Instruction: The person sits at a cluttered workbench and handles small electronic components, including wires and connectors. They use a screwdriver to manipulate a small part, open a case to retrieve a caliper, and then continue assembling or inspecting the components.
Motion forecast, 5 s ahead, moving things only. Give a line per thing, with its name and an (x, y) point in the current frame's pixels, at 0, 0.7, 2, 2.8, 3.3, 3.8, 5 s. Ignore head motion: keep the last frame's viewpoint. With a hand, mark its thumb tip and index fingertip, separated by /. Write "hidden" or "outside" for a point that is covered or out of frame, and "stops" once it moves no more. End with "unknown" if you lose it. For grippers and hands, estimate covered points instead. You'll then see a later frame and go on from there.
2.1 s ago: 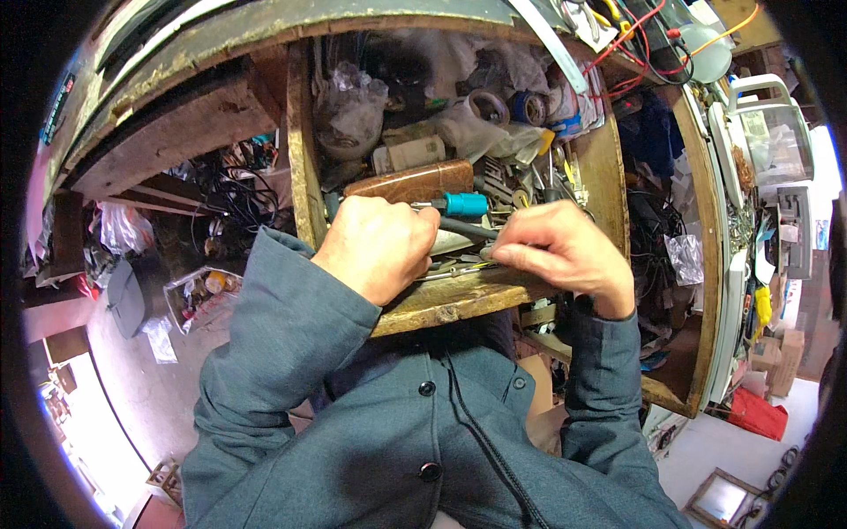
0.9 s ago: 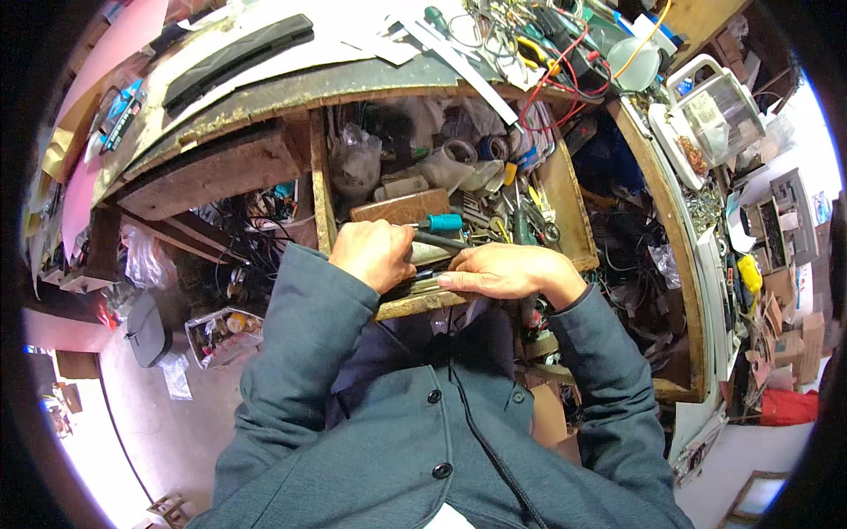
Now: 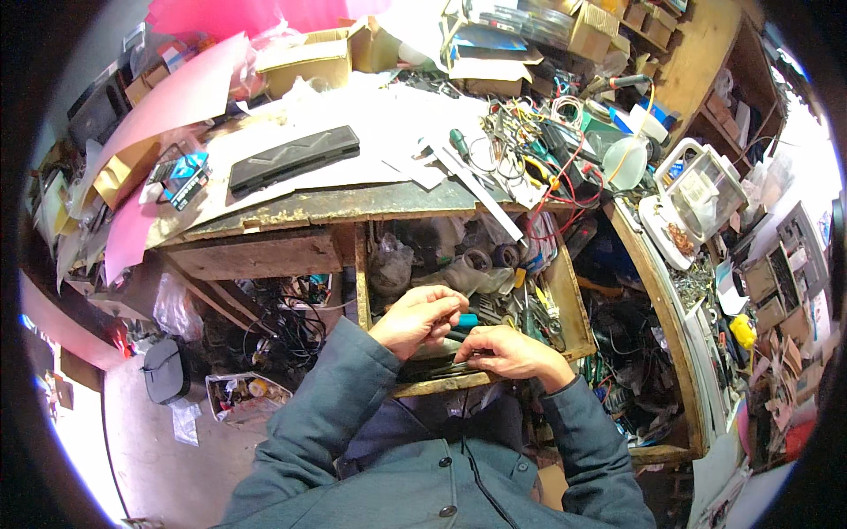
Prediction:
thin metal pin tool: hidden hidden (496, 301) (492, 299) hidden hidden (458, 286)
left hand: (459, 300)/(463, 306) (438, 285)/(450, 288) (447, 294)/(451, 294) (454, 307)/(454, 296) (444, 300)/(445, 288) stops
right hand: (470, 365)/(462, 358) (466, 342)/(461, 342) (467, 301)/(463, 291) (467, 299)/(465, 293) (472, 298)/(464, 287) (464, 303)/(459, 290) (463, 296)/(462, 293)

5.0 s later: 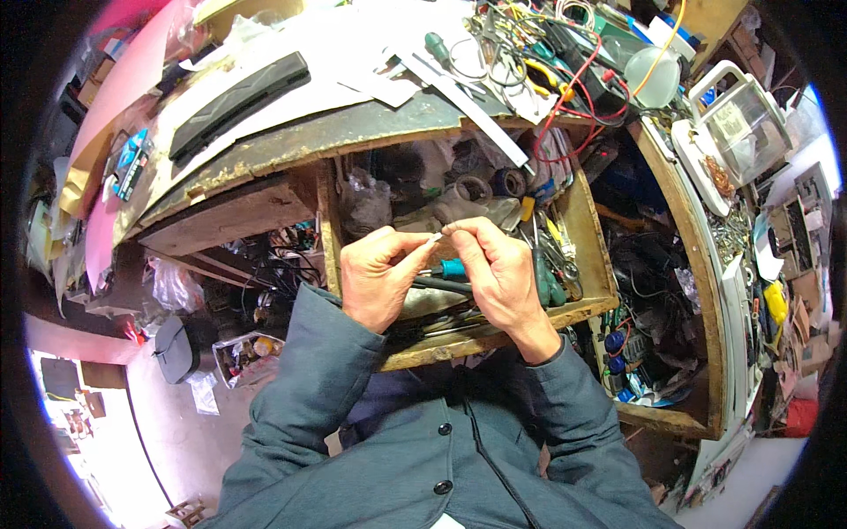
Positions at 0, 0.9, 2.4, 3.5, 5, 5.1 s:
thin metal pin tool: (447, 227) (467, 244) hidden hidden (433, 229) (441, 227)

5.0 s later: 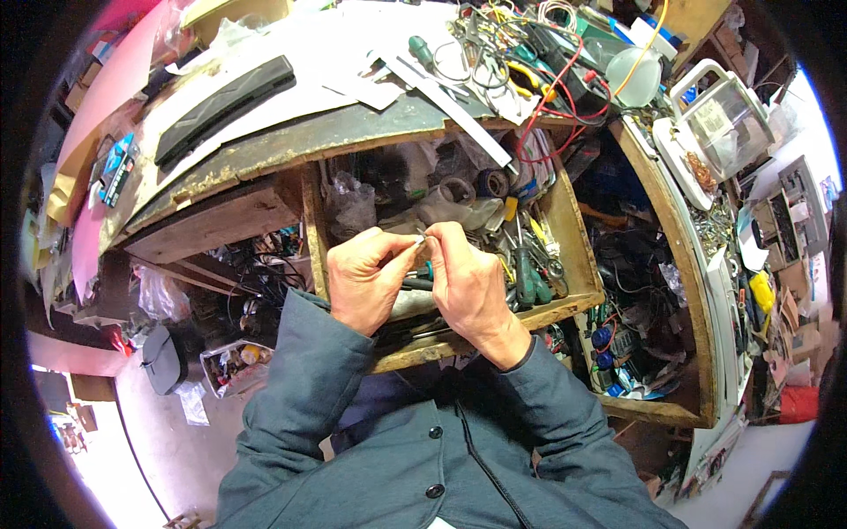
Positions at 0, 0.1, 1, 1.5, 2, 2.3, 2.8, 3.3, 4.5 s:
tiny silver connector: (420, 239) (425, 239) (424, 248) (428, 242) (434, 241) (431, 245) (440, 250) hidden hidden
thin metal pin tool: (420, 230) (427, 228) (453, 243) (458, 234) (463, 230) (456, 231) (466, 244) (476, 256) hidden
left hand: (419, 249)/(419, 241) (417, 248)/(417, 241) (421, 253)/(421, 249) (419, 247)/(422, 242) (425, 245)/(427, 245) (427, 250)/(431, 251) (431, 251)/(432, 252) (412, 222)/(412, 216) (402, 315)/(403, 309)
right hand: (436, 241)/(438, 235) (440, 237)/(441, 240) (432, 245)/(426, 240) (440, 239)/(438, 239) (444, 235)/(441, 240) (440, 239)/(439, 244) (448, 244)/(451, 246) (458, 261)/(460, 261) (400, 302)/(387, 294)

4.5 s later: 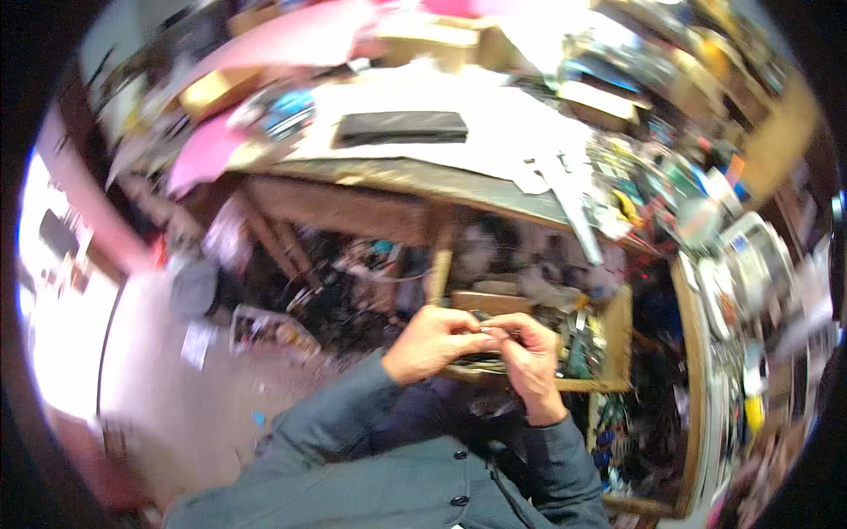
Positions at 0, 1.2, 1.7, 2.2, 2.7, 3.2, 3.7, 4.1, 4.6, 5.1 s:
silver vernier caliper: (566, 201) (561, 191) (583, 195) (602, 228) (558, 244) (500, 339) (479, 335) (466, 334) (465, 322) (464, 327)
black plastic caliper case: (402, 127) (402, 127) (413, 127) (408, 129) (438, 163) (469, 317) (484, 325) (481, 312) stops
left hand: (494, 342)/(492, 340) (281, 259)/(271, 259) (387, 142)/(364, 113) (381, 137)/(362, 119) (383, 147)/(371, 148) (436, 287)/(419, 274) (454, 287)/(439, 280) (458, 246)/(423, 253) (463, 239)/(426, 253) (466, 235)/(429, 256)
right hand: (496, 332)/(490, 322) (578, 239)/(597, 229) (596, 236)/(604, 232) (620, 306)/(622, 303) (598, 319)/(602, 302) (564, 380)/(564, 363) (527, 367)/(526, 350) (516, 356)/(513, 338) (517, 340)/(519, 327) (483, 339)/(496, 326)

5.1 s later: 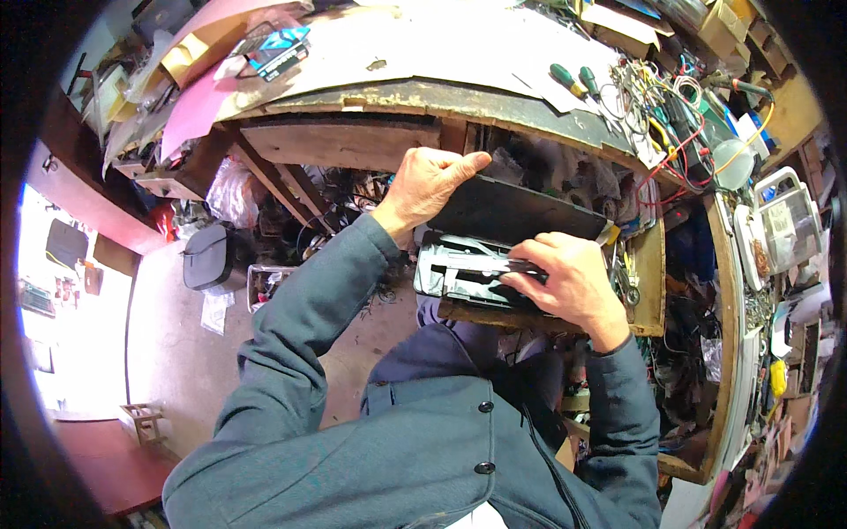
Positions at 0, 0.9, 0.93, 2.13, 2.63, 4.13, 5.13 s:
silver vernier caliper: (487, 264) (481, 256) (482, 258) (511, 271) hidden hidden hidden
black plastic caliper case: (503, 242) (508, 239) (510, 241) (517, 274) (507, 274) (689, 324) hidden
left hand: (483, 160)/(442, 187) (483, 166)/(450, 194) (484, 166)/(451, 194) (462, 227)/(434, 239) (428, 278)/(418, 268) (593, 328)/(584, 316) (593, 353)/(573, 342)
right hand: (511, 277)/(523, 262) (493, 272)/(506, 262) (493, 273)/(506, 262) (616, 247)/(597, 259) (579, 282)/(606, 268) (688, 379)/(688, 393) (711, 312)/(708, 315)

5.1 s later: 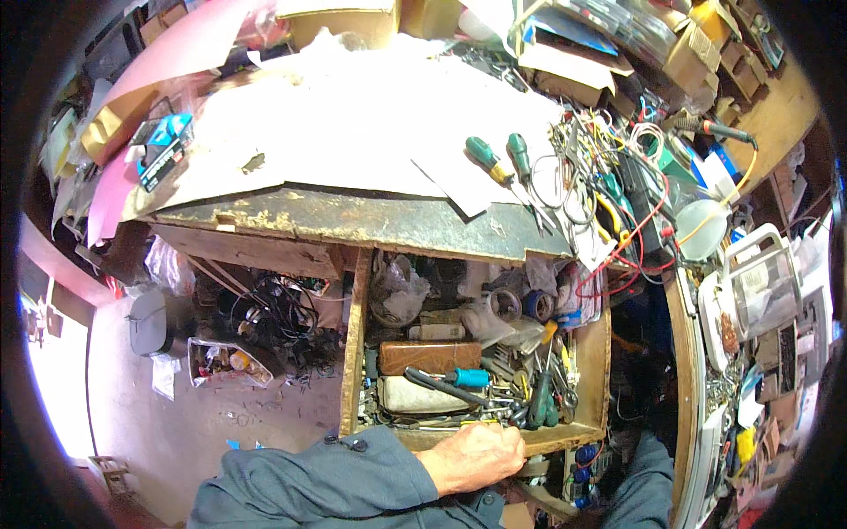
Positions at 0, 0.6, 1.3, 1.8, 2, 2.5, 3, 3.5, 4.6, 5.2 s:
green and yellow screwdriver: (492, 164) (492, 164) (494, 161) (519, 140) (542, 147) (556, 137) (587, 163) hidden (555, 373) (555, 374)
green-handled screwdriver: (521, 159) (521, 159) (521, 159) (523, 121) (547, 107) (560, 115) (584, 125) hidden hidden hidden
left hand: (522, 462)/(499, 451) (527, 456)/(503, 440) (526, 456)/(498, 428) (527, 455)/(505, 430) (530, 459)/(504, 434) (528, 457)/(504, 435) (525, 453)/(501, 428) (537, 443)/(495, 426) (502, 398)/(481, 397) (495, 366)/(497, 371)
right hand: (672, 368)/(669, 370) (648, 377)/(636, 384) (515, 183)/(535, 175) (529, 153)/(538, 149) (535, 139)/(542, 143) (555, 130)/(561, 138) (597, 163)/(613, 168) (589, 355)/(591, 353) (565, 368)/(573, 369) (567, 360)/(570, 364)

